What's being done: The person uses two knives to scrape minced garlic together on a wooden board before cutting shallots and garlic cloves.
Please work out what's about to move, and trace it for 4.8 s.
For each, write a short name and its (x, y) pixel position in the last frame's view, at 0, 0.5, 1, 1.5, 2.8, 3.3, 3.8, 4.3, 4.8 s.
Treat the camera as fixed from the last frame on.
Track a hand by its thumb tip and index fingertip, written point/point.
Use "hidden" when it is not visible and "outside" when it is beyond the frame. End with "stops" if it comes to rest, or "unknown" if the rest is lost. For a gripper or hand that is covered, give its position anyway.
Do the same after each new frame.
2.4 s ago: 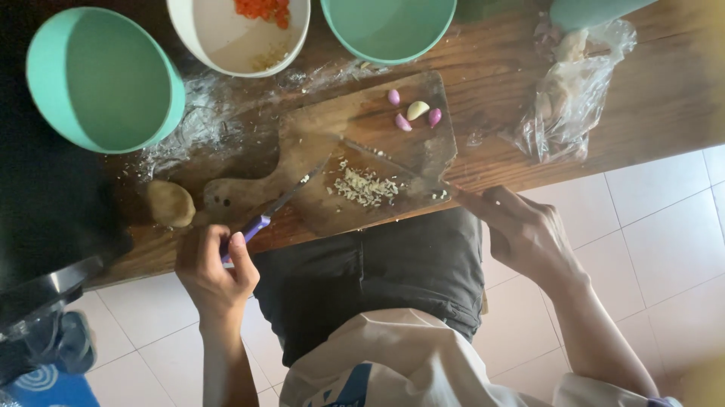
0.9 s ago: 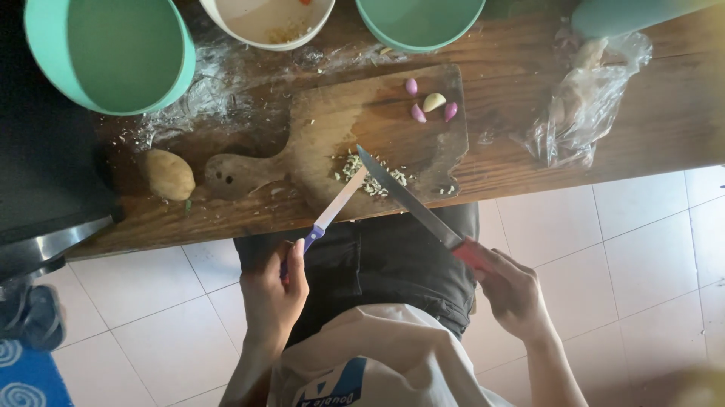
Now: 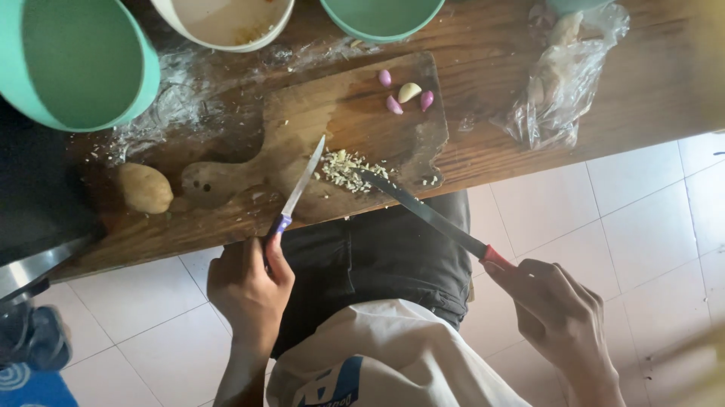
small purple-handled knife: (293, 201) (329, 215) (299, 219) (270, 199) (330, 204) (328, 197) (285, 175) (212, 149) (253, 119)
large red-handled knife: (449, 230) (458, 215) (385, 185) (375, 200) (348, 197) (342, 191) (356, 181) (302, 87) (291, 56)
pile of minced garlic: (350, 171) (348, 171) (350, 169) (344, 173) (331, 172) (324, 166) (331, 148) (254, 44) (240, 15)
left hand: (275, 233)/(263, 244) (300, 248)/(291, 265) (269, 257)/(265, 276) (265, 248)/(255, 252) (346, 246)/(336, 245) (348, 233)/(334, 237) (303, 221)/(289, 215) (207, 211)/(202, 199) (229, 173)/(223, 160)
right hand: (519, 281)/(496, 265) (487, 276)/(484, 249) (416, 250)/(413, 213) (405, 267)/(400, 235) (372, 265)/(375, 235) (376, 261)/(371, 227) (399, 256)/(391, 215) (376, 171)/(358, 123) (363, 127)/(344, 83)

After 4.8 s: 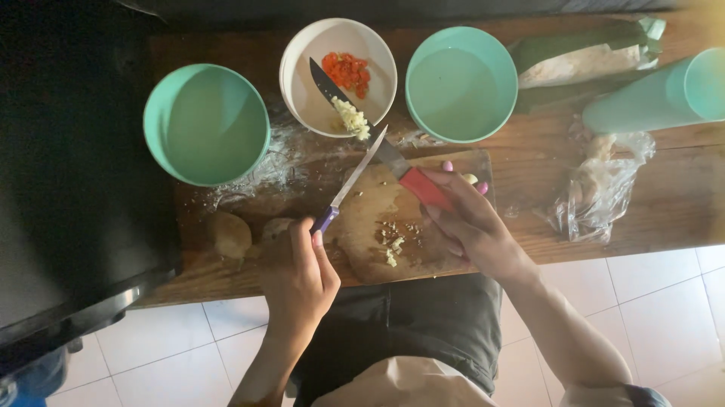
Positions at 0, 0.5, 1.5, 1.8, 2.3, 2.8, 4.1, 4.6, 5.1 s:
small purple-handled knife: (343, 192) (331, 173) (319, 167) (313, 161) (308, 157) (314, 157) (277, 155) (285, 172) (285, 174)
large red-handled knife: (384, 150) (384, 151) (388, 156) (392, 158) (408, 165) (405, 159) (423, 128) (405, 114) (430, 104)
pile of minced garlic: (351, 118) (345, 119) (336, 122) (333, 123) (342, 127) stops
left hand: (316, 233)/(313, 222) (310, 211)/(305, 205) (297, 206)/(295, 202) (288, 201)/(287, 197) (284, 199)/(283, 195) (285, 200)/(285, 197) (255, 203)/(255, 195) (263, 217)/(267, 212) (263, 218)/(268, 213)
right hand: (434, 212)/(420, 175) (435, 210)/(420, 170) (445, 211)/(428, 173) (457, 217)/(435, 171) (471, 225)/(451, 172) (470, 218)/(445, 172) (502, 180)/(466, 131) (502, 146)/(443, 116) (544, 122)/(475, 100)

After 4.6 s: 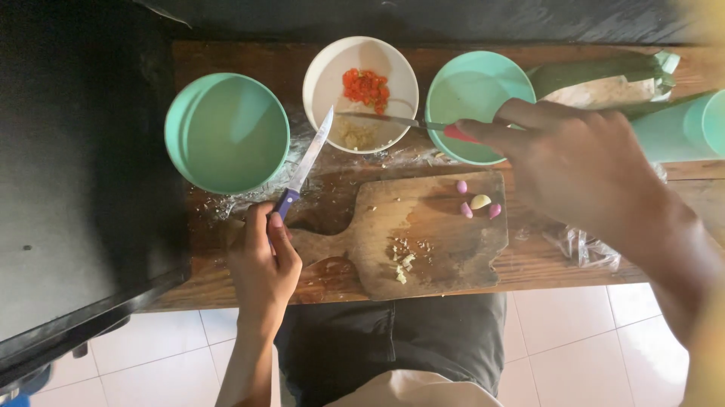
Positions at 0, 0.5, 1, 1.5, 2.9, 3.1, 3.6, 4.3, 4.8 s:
small purple-handled knife: (300, 175) (300, 177) (299, 179) (299, 178) (327, 215) (343, 229) (348, 230) (329, 237) (336, 244)
large red-handled knife: (425, 124) (451, 115) (444, 116) (474, 134) (501, 183) (487, 221) (490, 245) stops
left hand: (277, 219)/(281, 214) (276, 220)/(281, 215) (276, 221)/(281, 218) (275, 221)/(280, 218) (299, 259)/(300, 252) (318, 267)/(321, 259) (322, 268)/(324, 259) (315, 278)/(310, 265) (327, 279)/(321, 267)
right hand: (519, 160)/(462, 128) (563, 138)/(496, 114) (551, 134)/(488, 111) (568, 152)/(503, 121) (590, 209)/(556, 186) (562, 246)/(547, 229) (556, 273)/(543, 245) (559, 259)/(536, 236) (570, 252)/(541, 235)

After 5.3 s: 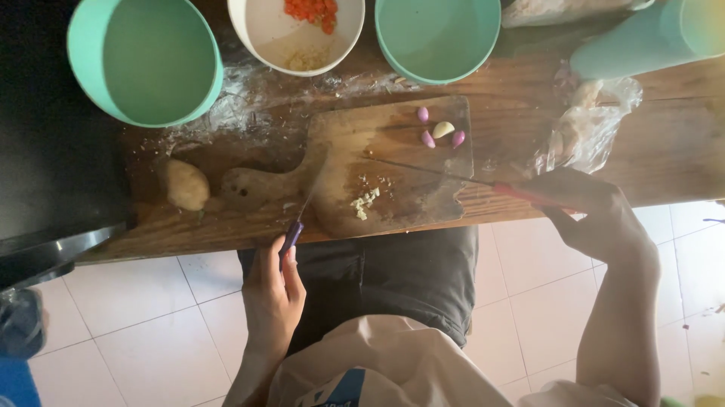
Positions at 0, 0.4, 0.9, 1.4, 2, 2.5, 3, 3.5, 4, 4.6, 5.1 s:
small purple-handled knife: (304, 209) (310, 238) (288, 246) (298, 222) (303, 201) (311, 190) (303, 184) (277, 154) (271, 93) (252, 84) (250, 91)
large red-handled knife: (469, 180) (475, 178) (480, 196) (455, 226) (443, 233) (447, 225) (445, 218) (437, 160) (419, 98) stops
left hand: (291, 250)/(287, 237) (282, 273)/(280, 262) (249, 268)/(250, 246) (252, 231)/(261, 210) (253, 198)/(269, 184) (255, 182)/(277, 173) (255, 180)/(272, 167) (222, 167)/(230, 149) (230, 129)/(227, 111) (214, 124)/(209, 107) (214, 135)/(207, 114)
right hand: (544, 202)/(519, 180) (533, 205)/(514, 186) (539, 236)/(522, 208) (507, 274)/(504, 244) (501, 265)/(493, 240) (513, 253)/(502, 227) (519, 234)/(501, 211) (520, 193)/(502, 161) (498, 138)/(476, 108) (504, 139)/(489, 112) (509, 144)/(491, 113)

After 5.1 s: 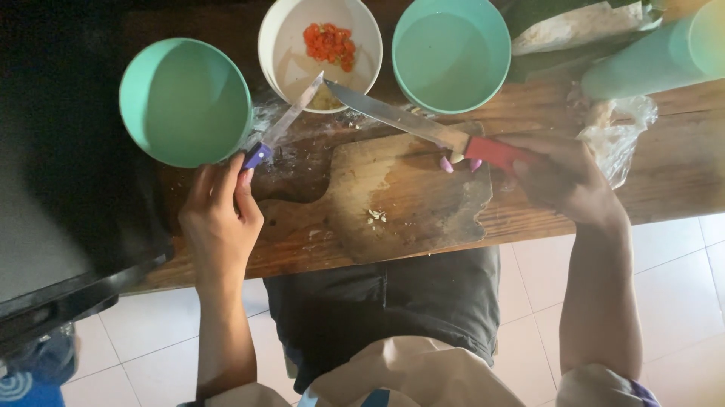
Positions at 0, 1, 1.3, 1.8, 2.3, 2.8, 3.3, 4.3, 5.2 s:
small purple-handled knife: (278, 130) (313, 220) (315, 243) (315, 222) (318, 231) (318, 228) (325, 230) (290, 132) (276, 128)
large red-handled knife: (433, 131) (474, 198) (462, 225) (458, 234) (464, 231) (463, 232) (462, 234) (414, 134) (432, 140)
left hand: (245, 170)/(240, 152) (269, 234)/(276, 220) (273, 249)/(285, 233) (268, 225)/(286, 211) (274, 235)/(289, 221) (273, 237)/(292, 219) (277, 240)/(298, 220) (263, 174)/(262, 159) (250, 170)/(247, 154)
right hand: (519, 169)/(500, 141) (541, 236)/(537, 208) (529, 255)/(519, 230) (526, 251)/(515, 229) (535, 241)/(521, 224) (532, 243)/(521, 231) (530, 250)/(517, 228) (493, 168)/(477, 149) (519, 182)/(493, 164)

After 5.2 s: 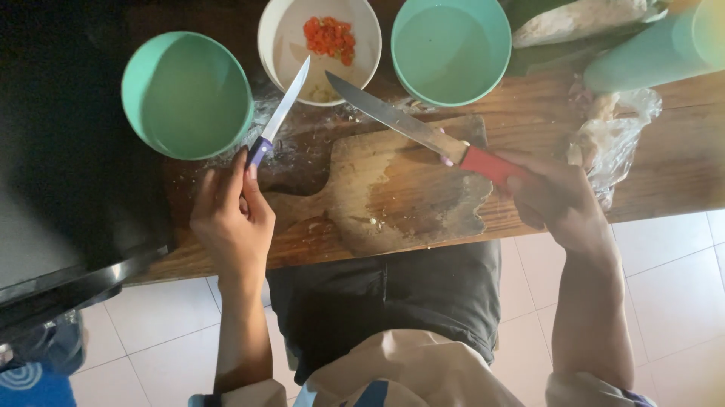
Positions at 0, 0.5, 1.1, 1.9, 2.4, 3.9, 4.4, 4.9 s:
small purple-handled knife: (274, 124) (312, 238) (316, 219) (308, 212) (296, 200) (278, 120) (314, 217) (315, 230)
large red-handled knife: (432, 137) (474, 216) (462, 237) (460, 230) (462, 215) (436, 127) (464, 199) (469, 210)
left hand: (249, 167)/(245, 151) (270, 246)/(282, 227) (272, 224)/(289, 207) (264, 211)/(279, 197) (249, 206)/(261, 189) (250, 161)/(245, 143) (273, 222)/(283, 207) (269, 230)/(282, 218)
right hand: (519, 179)/(494, 161) (548, 247)/(537, 222) (532, 256)/(518, 234) (534, 242)/(523, 224) (538, 232)/(523, 208) (521, 165)/(494, 142) (537, 227)/(529, 203) (545, 225)/(531, 203)

